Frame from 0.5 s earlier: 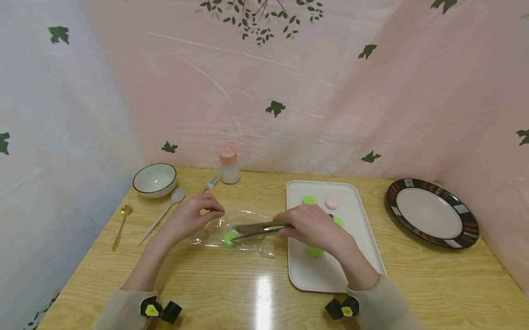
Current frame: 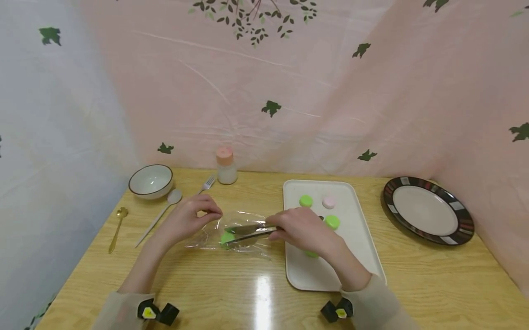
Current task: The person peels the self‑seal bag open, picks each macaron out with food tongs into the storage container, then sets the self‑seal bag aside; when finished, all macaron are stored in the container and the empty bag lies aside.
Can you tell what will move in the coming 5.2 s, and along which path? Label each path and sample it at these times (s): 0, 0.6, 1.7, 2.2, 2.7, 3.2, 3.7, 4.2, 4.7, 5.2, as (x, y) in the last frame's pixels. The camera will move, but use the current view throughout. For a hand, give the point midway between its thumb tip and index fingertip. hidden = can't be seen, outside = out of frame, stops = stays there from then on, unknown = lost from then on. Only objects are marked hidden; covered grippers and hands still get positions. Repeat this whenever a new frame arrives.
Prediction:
metal food tongs: (271, 229) (269, 229) (271, 229) (272, 229) (274, 229) (322, 219) (378, 231) (401, 242) (398, 248) (397, 249)
green macaron: (227, 239) (228, 238) (230, 238) (230, 238) (232, 237) (271, 219) (322, 223) (339, 236) (336, 246) (335, 248)
right hand: (272, 237) (272, 238) (272, 237) (273, 237) (275, 236) (315, 226) (372, 235) (392, 246) (387, 252) (386, 254)

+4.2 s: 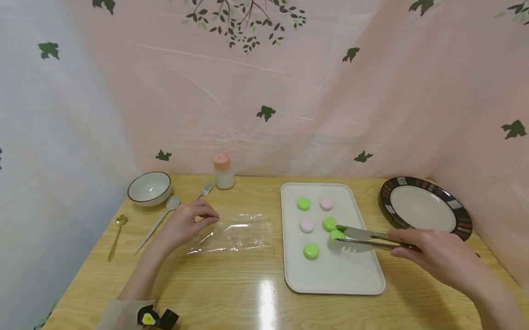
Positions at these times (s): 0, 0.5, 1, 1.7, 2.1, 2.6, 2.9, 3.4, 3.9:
metal food tongs: (397, 242) (394, 247) (393, 248) (398, 243) (400, 230) (407, 238) (405, 241) (405, 254) (400, 253)
green macaron: (336, 237) (334, 248) stops
right hand: (387, 245) (383, 252) (382, 254) (386, 245) (393, 233) (406, 239) (404, 240) (400, 248) (397, 241)

